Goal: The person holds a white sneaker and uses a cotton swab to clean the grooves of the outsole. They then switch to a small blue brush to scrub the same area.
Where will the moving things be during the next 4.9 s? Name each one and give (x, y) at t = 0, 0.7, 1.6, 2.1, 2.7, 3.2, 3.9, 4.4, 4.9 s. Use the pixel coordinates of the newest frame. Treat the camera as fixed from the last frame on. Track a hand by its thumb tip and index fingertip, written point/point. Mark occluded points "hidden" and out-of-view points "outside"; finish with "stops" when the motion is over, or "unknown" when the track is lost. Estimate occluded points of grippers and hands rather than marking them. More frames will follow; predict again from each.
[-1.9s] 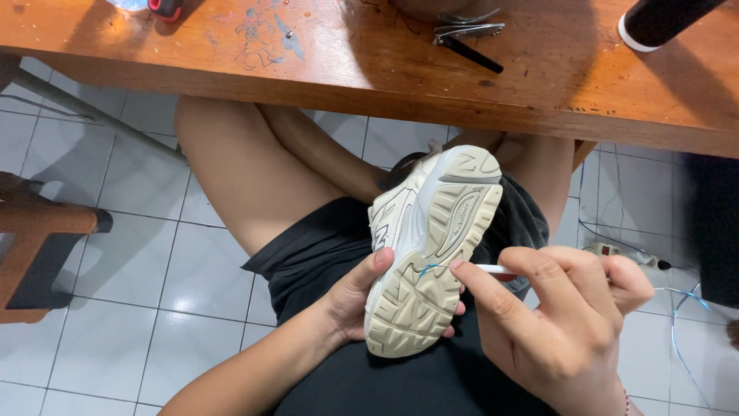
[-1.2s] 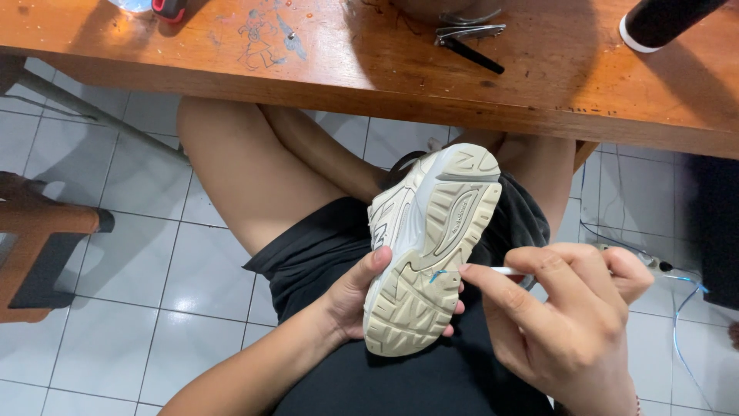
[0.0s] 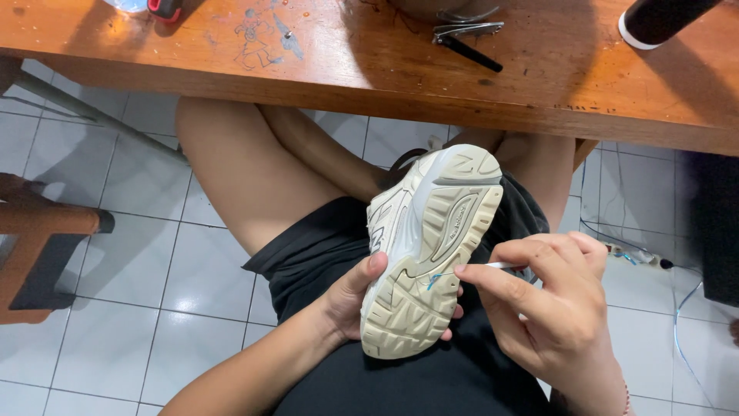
white sneaker: (428, 250) (429, 250) (427, 249) (430, 251) (430, 251) (426, 250) (405, 233) stops
thin white cleaning pick with blue tips: (499, 266) (492, 272) (491, 265) (490, 261) (485, 268) (475, 274) (460, 283) (462, 289) (450, 292)
left hand: (379, 257)/(458, 268) (383, 257)/(458, 265) (379, 253)/(456, 268) (382, 255)/(457, 267) (382, 255)/(456, 265) (381, 251)/(456, 260) (357, 216)/(439, 241) (360, 211)/(438, 232) (363, 210)/(444, 238)
right hand: (483, 270)/(460, 273) (483, 275)/(453, 273) (471, 262)/(449, 266) (467, 264)/(451, 265) (465, 272)/(447, 271) (454, 280)/(435, 278) (485, 275)/(469, 281) (447, 293)/(428, 298) (441, 291)/(418, 297)

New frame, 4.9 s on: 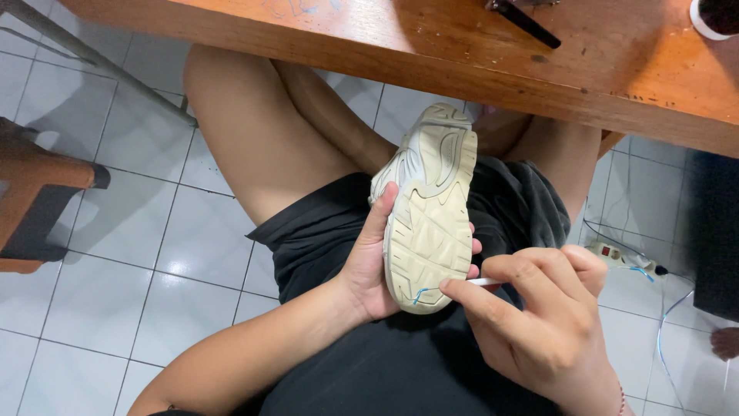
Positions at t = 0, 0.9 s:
right hand: (473, 279)/(447, 284) (516, 291)/(499, 290)

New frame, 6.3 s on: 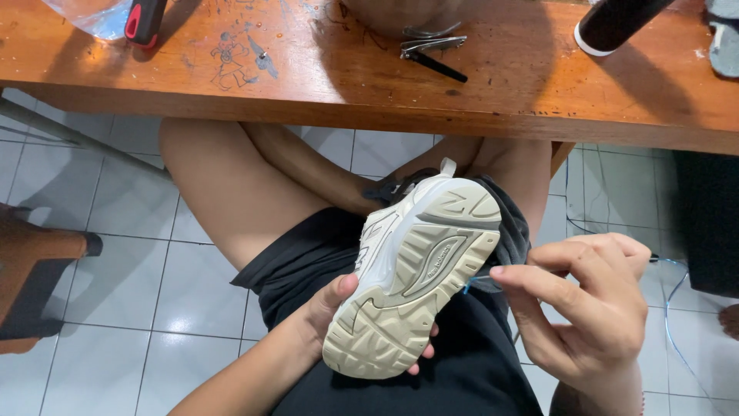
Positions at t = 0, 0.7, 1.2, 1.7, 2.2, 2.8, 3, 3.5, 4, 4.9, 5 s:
thin white cleaning pick with blue tips: (487, 276) (514, 278) (502, 284) (492, 290) (500, 281) (504, 276) (519, 262) (564, 253) (574, 255) (494, 286) (490, 288)
right hand: (512, 270)/(496, 276) (489, 274)/(470, 276) (480, 278)/(459, 283) (471, 286)/(453, 292) (473, 282)/(459, 286) (480, 276)/(459, 276) (490, 258)/(476, 261) (541, 236)/(520, 244) (547, 238)/(525, 248) (473, 289)/(460, 287) (469, 288)/(452, 289)

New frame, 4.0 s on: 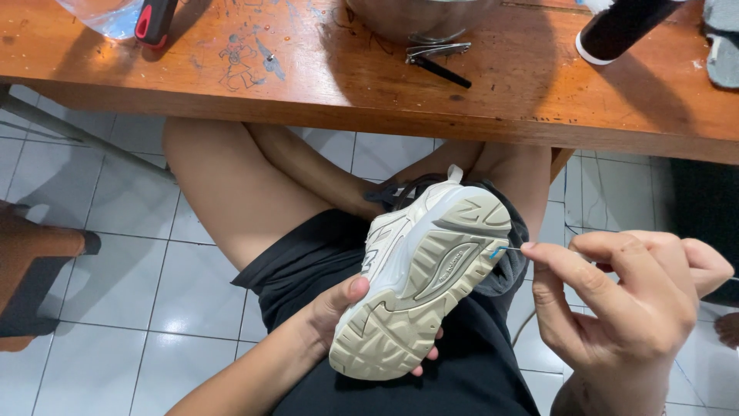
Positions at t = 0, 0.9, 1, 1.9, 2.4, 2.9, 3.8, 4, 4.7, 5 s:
thin white cleaning pick with blue tips: (577, 257) (498, 287) (493, 289) (529, 264) (558, 248) (512, 252) (513, 253) (513, 252) (516, 252) (517, 265)
right hand: (551, 240)/(528, 250) (476, 290)/(463, 287) (473, 288)/(456, 289) (499, 253)/(482, 260) (536, 235)/(517, 240) (542, 248)/(524, 253) (549, 245)/(525, 252) (548, 248)/(527, 253) (547, 242)/(526, 252) (537, 251)/(527, 262)

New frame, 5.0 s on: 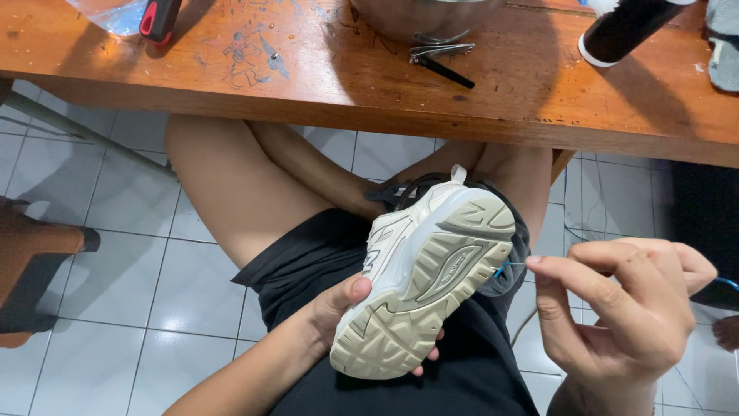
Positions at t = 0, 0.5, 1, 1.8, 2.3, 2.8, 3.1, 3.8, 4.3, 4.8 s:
thin white cleaning pick with blue tips: (520, 265) (540, 273) (541, 270) (484, 268) (482, 271) (472, 276) (473, 274) (472, 273) stops
right hand: (540, 250)/(530, 261) (509, 267)/(493, 267) (506, 265)/(492, 266) (504, 262)/(494, 266) (502, 265)/(493, 268) (494, 271)/(480, 271) (493, 268)/(484, 270) (491, 268)/(481, 270) (488, 265)/(477, 267) (486, 264)/(477, 267)

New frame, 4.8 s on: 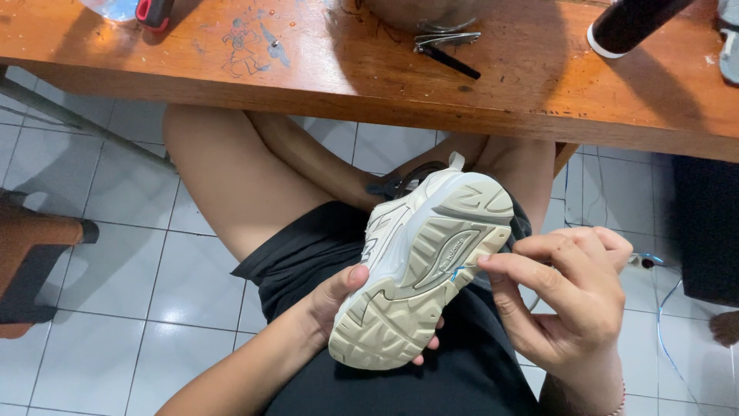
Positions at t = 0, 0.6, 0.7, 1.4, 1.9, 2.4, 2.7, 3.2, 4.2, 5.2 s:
white sneaker: (419, 268) (418, 268) (418, 268) (419, 270) (417, 268) (398, 244) (397, 241) (408, 247) (412, 251) (389, 267)
thin white cleaning pick with blue tips: (473, 266) (472, 264) (472, 264) (483, 263) (484, 262) (473, 271) (458, 273) (487, 275) (485, 263) hidden
left hand: (361, 274)/(447, 290) (361, 273)/(446, 290) (361, 273)/(447, 290) (358, 276)/(446, 291) (359, 274)/(446, 290) (345, 244)/(429, 257) (343, 238)/(428, 250) (355, 253)/(439, 268) (361, 256)/(441, 267) (341, 250)/(430, 284)
right hand: (492, 259)/(483, 262) (490, 257)/(481, 261) (490, 258)/(481, 261) (502, 256)/(493, 260) (506, 258)/(494, 261) (493, 265)/(485, 270) (478, 266)/(467, 271) (464, 272)/(450, 278) (457, 259)/(449, 257) unknown

